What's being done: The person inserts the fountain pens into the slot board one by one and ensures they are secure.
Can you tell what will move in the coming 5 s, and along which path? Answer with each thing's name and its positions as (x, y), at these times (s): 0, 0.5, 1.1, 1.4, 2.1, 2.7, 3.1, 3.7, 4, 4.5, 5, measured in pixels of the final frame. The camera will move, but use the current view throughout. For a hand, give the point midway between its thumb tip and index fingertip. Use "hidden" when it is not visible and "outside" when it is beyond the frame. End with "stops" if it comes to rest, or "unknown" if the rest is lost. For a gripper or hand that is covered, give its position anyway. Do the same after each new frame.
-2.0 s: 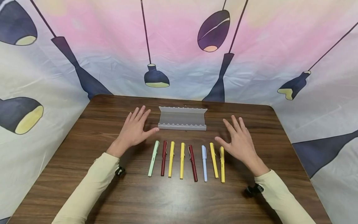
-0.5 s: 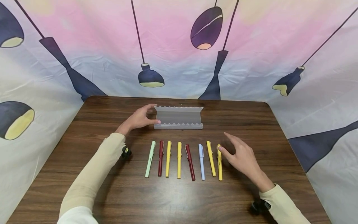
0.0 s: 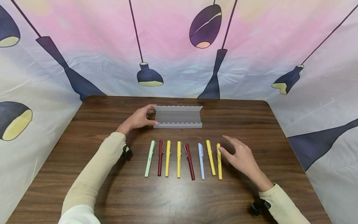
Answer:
yellow fountain pen: (219, 162) (219, 162) (219, 162) (219, 161) (220, 161) (222, 160) (224, 155) (222, 144) (219, 137) (213, 124) (208, 114)
right hand: (217, 143) (215, 145) (214, 146) (212, 146) (213, 147) (215, 146) (217, 140) (217, 129) (214, 124) (210, 113) (205, 102)

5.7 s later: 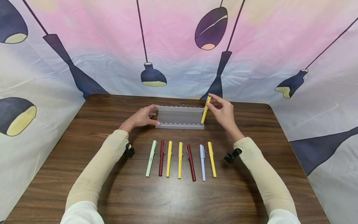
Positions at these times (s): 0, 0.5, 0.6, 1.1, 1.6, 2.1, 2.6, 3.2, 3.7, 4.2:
right hand: (204, 99) (201, 100) (200, 101) (199, 103) (199, 102) (198, 101) (199, 101) (202, 101) (205, 114) (206, 130)

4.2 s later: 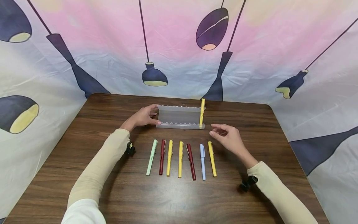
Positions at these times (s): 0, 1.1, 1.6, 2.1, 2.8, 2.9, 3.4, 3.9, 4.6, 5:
yellow fountain pen: (212, 159) (212, 159) (212, 159) (211, 159) (211, 158) (211, 158) (213, 156) (214, 150) (215, 141) (213, 133)
right hand: (207, 130) (207, 145) (205, 146) (203, 146) (203, 146) (203, 146) (205, 144) (207, 136) (207, 127) (207, 120)

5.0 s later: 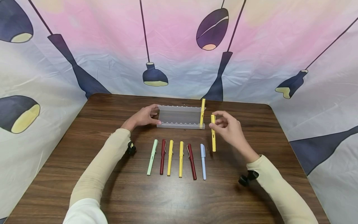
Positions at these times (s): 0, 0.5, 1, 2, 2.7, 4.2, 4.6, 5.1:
yellow fountain pen: (213, 133) (207, 119) (203, 111) (199, 113) stops
right hand: (207, 120) (204, 107) (200, 99) (196, 101) (193, 103) (197, 100) (200, 105) (199, 119)

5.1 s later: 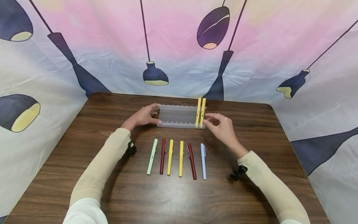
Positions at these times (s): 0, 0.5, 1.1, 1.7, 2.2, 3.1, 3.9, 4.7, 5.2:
light blue fountain pen: (204, 161) (204, 161) (204, 161) (203, 161) (203, 162) (203, 161) (207, 150) (205, 134) (203, 122)
right hand: (200, 118) (202, 134) (199, 144) (196, 145) (194, 147) (196, 147) (200, 136) (199, 122) (199, 112)

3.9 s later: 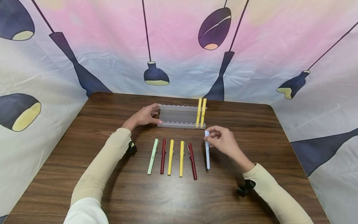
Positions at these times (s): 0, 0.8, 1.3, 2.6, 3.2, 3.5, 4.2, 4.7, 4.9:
light blue fountain pen: (208, 150) (206, 135) (204, 122) (197, 109) (195, 112) stops
right hand: (201, 136) (200, 122) (200, 112) (194, 99) (191, 102) stops

